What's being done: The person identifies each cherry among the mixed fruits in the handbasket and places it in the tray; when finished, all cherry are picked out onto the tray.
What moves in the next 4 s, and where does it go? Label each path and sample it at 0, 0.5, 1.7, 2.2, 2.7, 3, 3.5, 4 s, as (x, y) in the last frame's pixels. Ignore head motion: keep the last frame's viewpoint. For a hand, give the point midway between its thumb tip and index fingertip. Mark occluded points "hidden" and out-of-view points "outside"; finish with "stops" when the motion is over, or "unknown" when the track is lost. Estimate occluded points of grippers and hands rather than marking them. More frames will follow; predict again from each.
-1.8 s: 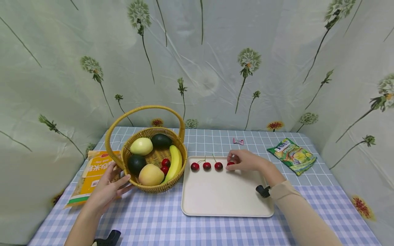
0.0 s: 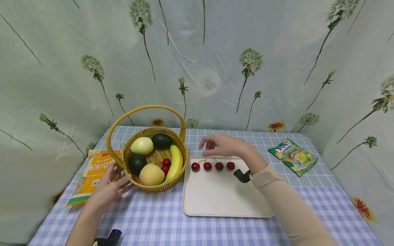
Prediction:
red cherry: (166, 163) (166, 163) (166, 163) (166, 162) (166, 162) (166, 162) (165, 155) (181, 148)
right hand: (200, 154) (176, 155) (156, 161) (161, 163) (166, 163) (166, 163) (162, 157) (177, 151)

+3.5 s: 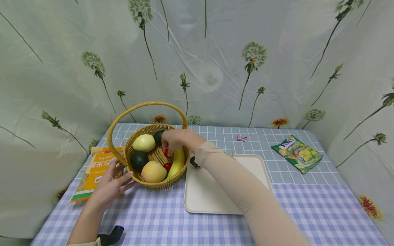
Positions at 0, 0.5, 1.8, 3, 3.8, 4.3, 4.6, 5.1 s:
red cherry: (167, 152) (182, 146) (243, 159) (245, 164) stops
right hand: (164, 154) (179, 149) (242, 161) (244, 165) (244, 162) (217, 152) (191, 153) (163, 157)

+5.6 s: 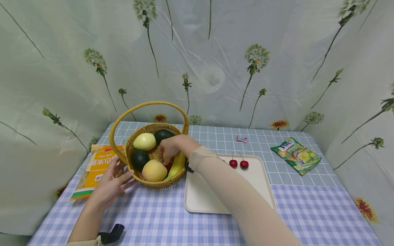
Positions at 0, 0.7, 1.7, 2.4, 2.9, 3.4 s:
red cherry: (168, 166) hidden hidden (166, 159) (189, 148) (234, 146)
right hand: (159, 163) (164, 169) (165, 167) (163, 162) (184, 152) (230, 150)

